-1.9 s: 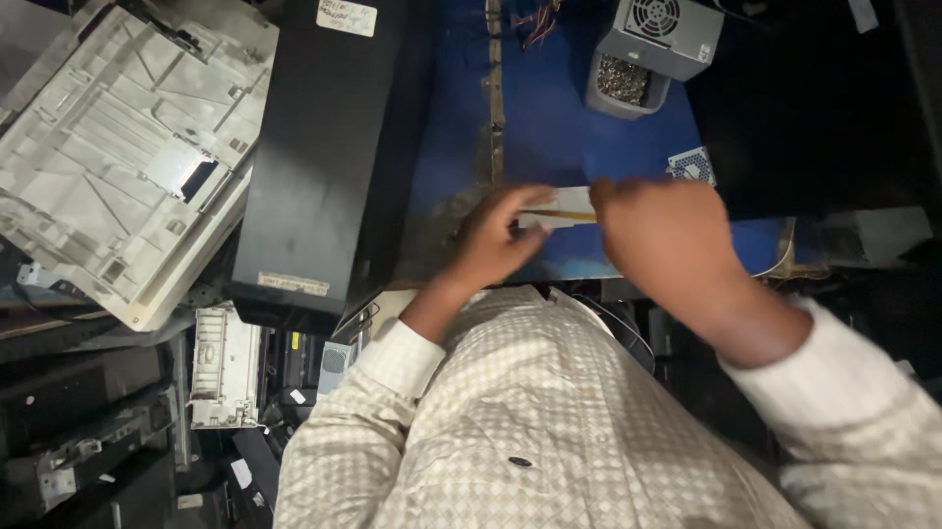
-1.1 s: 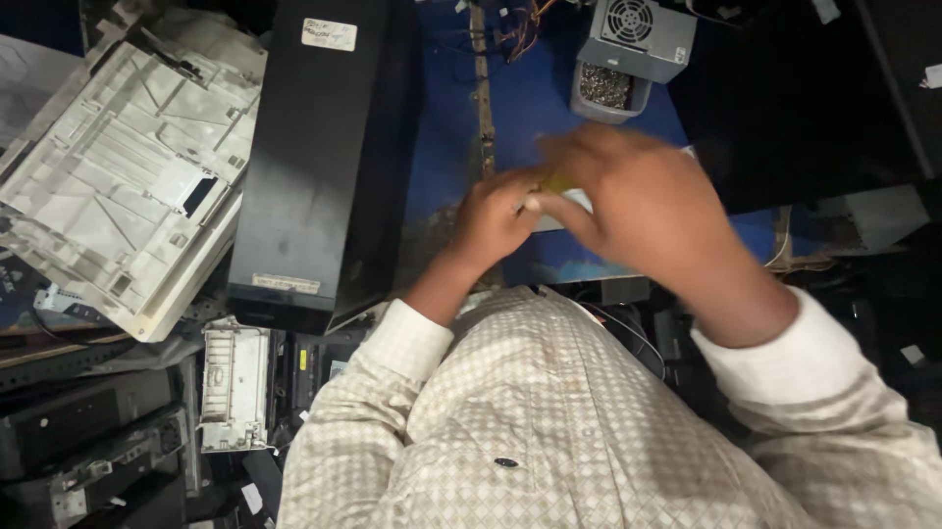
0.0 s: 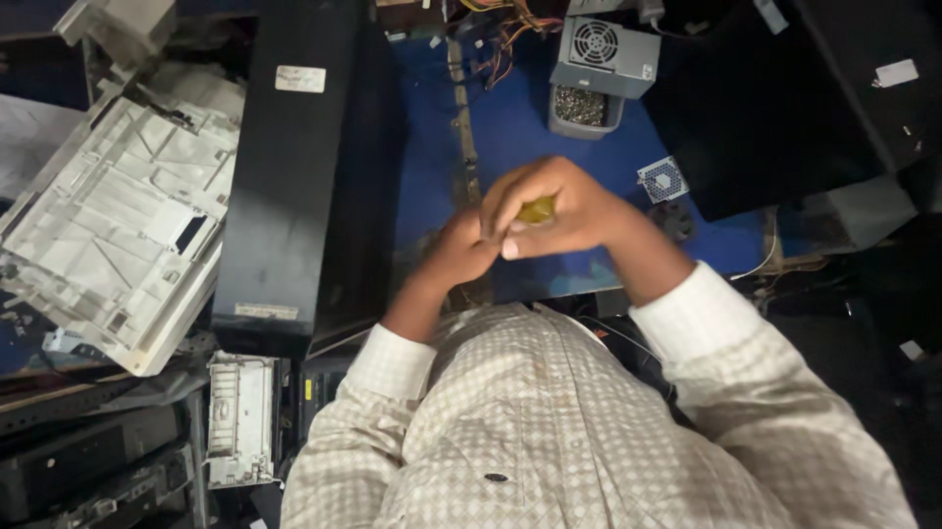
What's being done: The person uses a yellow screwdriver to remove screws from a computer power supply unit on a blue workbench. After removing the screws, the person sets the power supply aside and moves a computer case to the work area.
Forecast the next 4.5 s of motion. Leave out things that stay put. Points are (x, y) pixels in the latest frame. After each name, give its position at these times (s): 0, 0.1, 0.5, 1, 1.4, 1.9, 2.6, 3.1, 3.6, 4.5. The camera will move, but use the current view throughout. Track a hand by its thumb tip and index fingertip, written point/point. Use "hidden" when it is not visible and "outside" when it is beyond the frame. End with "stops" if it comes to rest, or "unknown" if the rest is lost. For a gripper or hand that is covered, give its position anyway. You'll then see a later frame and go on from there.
yellow screwdriver: (536, 212) (533, 207) (524, 189) (536, 208) (554, 218) (638, 264) (623, 235) (479, 234) (485, 236) (539, 195)
square metal honeycomb fan grille: (662, 181) (662, 181) (662, 181) (662, 181) (662, 181) (662, 181) (662, 181) (670, 190) (677, 198) (590, 240)
left hand: (512, 228)/(520, 218) (509, 228)/(520, 224) (513, 222)/(513, 212) (506, 257)/(499, 218) (504, 254)/(495, 215) (489, 256)/(487, 232) (586, 267)/(587, 255) (475, 283)/(475, 279) (480, 281)/(478, 277) (547, 251)/(541, 246)
right hand: (507, 246)/(506, 240) (492, 230)/(526, 247) (497, 195)/(520, 221) (525, 198)/(556, 219) (524, 200)/(535, 230) (751, 241)/(729, 289) (697, 185)/(657, 207) (637, 190)/(646, 187) (634, 192)/(637, 188) (623, 214)/(620, 212)

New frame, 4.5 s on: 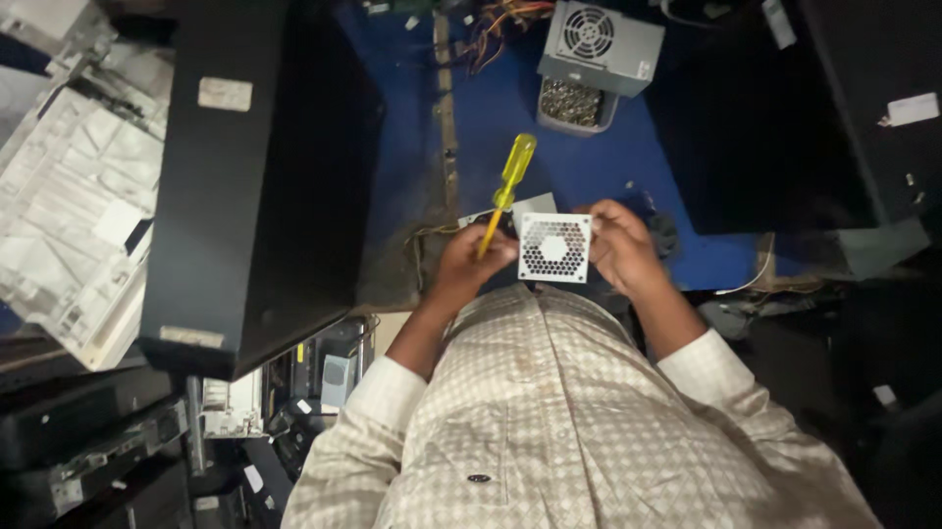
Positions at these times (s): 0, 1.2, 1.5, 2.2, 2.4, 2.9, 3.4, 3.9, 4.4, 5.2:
yellow screwdriver: (505, 194) (476, 197) (477, 195) (477, 190) (478, 190) (483, 191) (482, 190) (458, 182) (474, 190) (476, 190)
square metal honeycomb fan grille: (553, 247) (497, 234) stops
left hand: (509, 255)/(505, 247) (477, 239)/(474, 239) (481, 238)/(476, 233) (480, 233)/(475, 226) (480, 235)/(476, 227) (478, 234)/(477, 227) (478, 233)/(476, 223) (460, 227)/(457, 219) (472, 234)/(472, 223) (477, 233)/(472, 223)
right hand: (594, 219)/(591, 217) (521, 224)/(519, 215) (518, 225)/(521, 213) (517, 221)/(517, 209) (519, 219)/(518, 209) (519, 220)/(523, 211) (517, 265)/(514, 201) (522, 260)/(510, 205) stops

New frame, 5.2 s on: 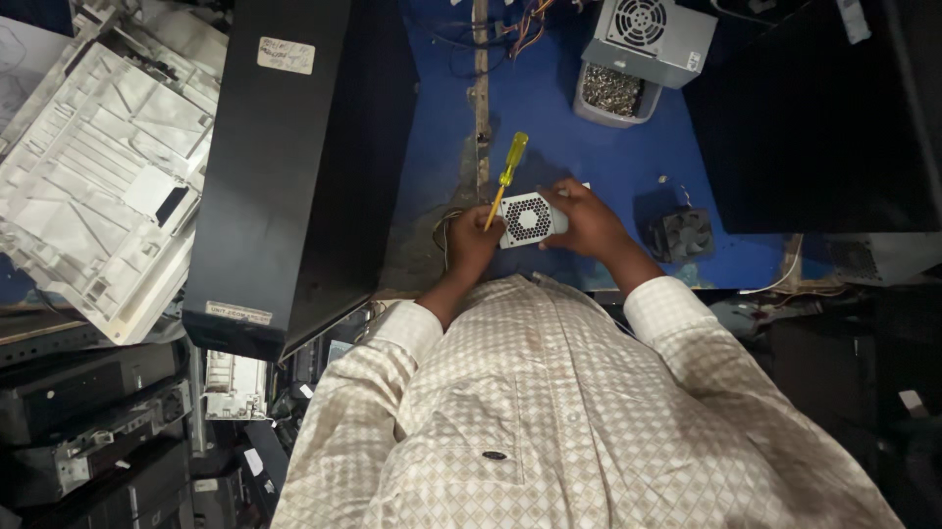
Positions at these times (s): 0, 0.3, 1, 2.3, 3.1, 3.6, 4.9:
yellow screwdriver: (506, 178) (510, 178) (509, 178) (502, 175) (512, 224) (515, 235) hidden
left hand: (504, 222)/(499, 211) (503, 220)/(500, 212) (503, 219)/(501, 212) (490, 221)/(487, 214) (514, 254)/(507, 256) (508, 263)/(504, 259) (610, 295)/(610, 280)
right hand: (545, 248)/(539, 193) (549, 251)/(540, 190) (556, 246)/(544, 188) (557, 259)/(567, 203) (724, 256)/(732, 253) (840, 264)/(846, 265) (631, 291)/(629, 286)

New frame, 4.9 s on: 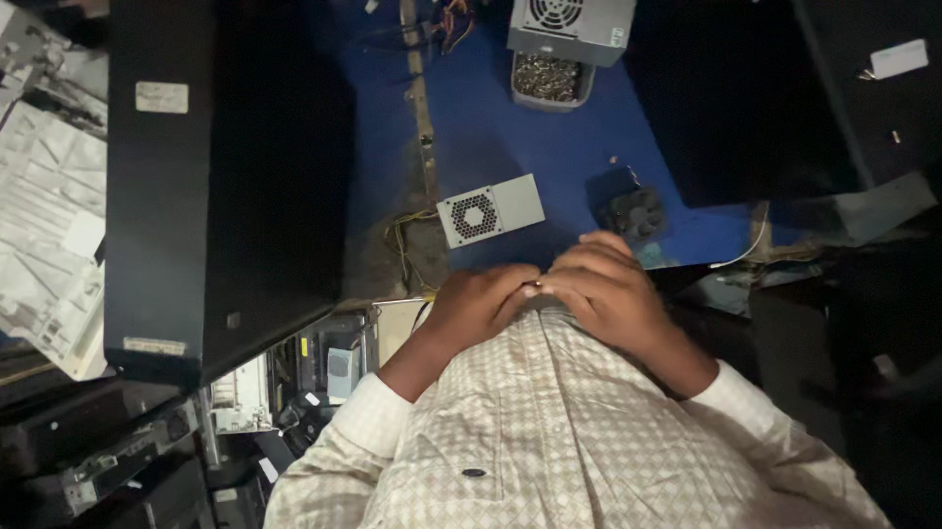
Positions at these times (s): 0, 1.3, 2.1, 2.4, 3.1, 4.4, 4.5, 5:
left hand: (534, 292)/(535, 276) (372, 273)/(374, 260) (356, 280)/(364, 273) (359, 288)/(367, 281) (360, 292)/(367, 282) (389, 276)/(398, 274) (389, 276)/(398, 274) (382, 280)/(389, 271)
right hand: (548, 288)/(543, 284) (606, 344)/(612, 327) (598, 340)/(603, 323) (597, 344)/(601, 327) (599, 357)/(603, 333) (614, 348)/(613, 331) (613, 347)/(613, 331) (613, 349)/(609, 339)

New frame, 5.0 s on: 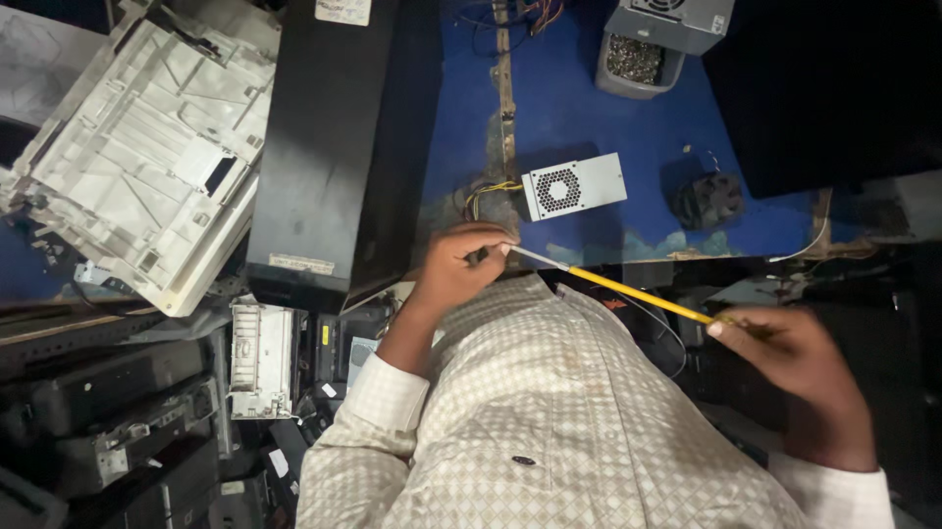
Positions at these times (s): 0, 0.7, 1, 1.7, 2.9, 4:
yellow screwdriver: (640, 294) (670, 289) (679, 286) (672, 256) (662, 213) (670, 223)
left hand: (502, 248)/(511, 240) (580, 230)/(587, 229) (583, 235)/(589, 234) (580, 230)/(587, 226) (585, 236)/(581, 220) (634, 226)/(649, 210)
right hand: (717, 335)/(710, 327) (740, 349)/(741, 345) (722, 333)/(729, 314) (729, 303)/(726, 291) (653, 225)/(704, 201) (635, 234)/(661, 206)

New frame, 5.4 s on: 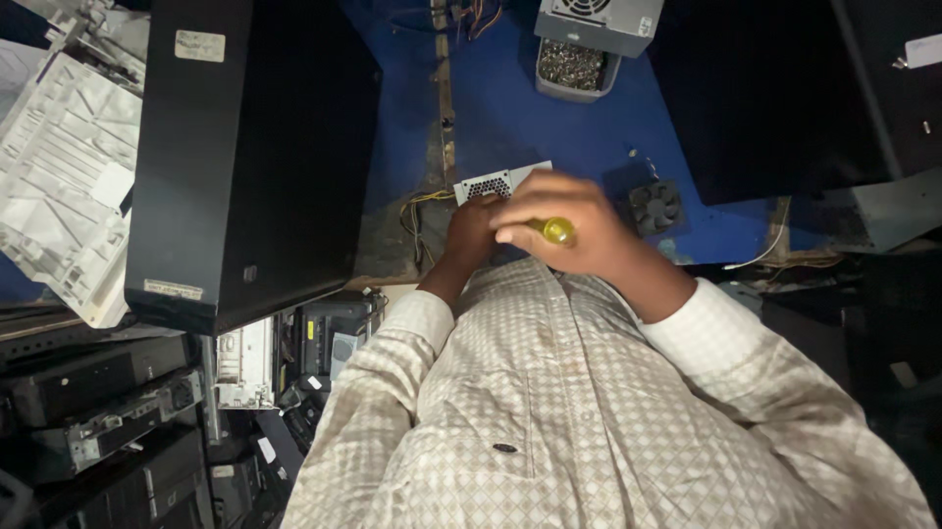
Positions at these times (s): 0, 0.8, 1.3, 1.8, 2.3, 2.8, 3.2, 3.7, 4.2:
yellow screwdriver: (553, 231) (527, 242) (516, 224) (539, 192) (535, 197) (530, 200) (533, 199) stops
left hand: (514, 224)/(514, 210) (505, 226)/(508, 216) (501, 226)/(508, 210) (518, 227)/(514, 210) (521, 215)/(520, 199) (520, 220)/(527, 203) (520, 220)/(528, 202) (517, 218)/(532, 200) (519, 213)/(519, 204)
right hand: (500, 239)/(499, 221) (525, 247)/(519, 257) (487, 249)/(502, 208) (491, 175)/(514, 169) (495, 203)/(525, 171) (485, 202)/(528, 179) (488, 192)/(528, 172) (496, 194)/(544, 176) (494, 195)/(537, 177)

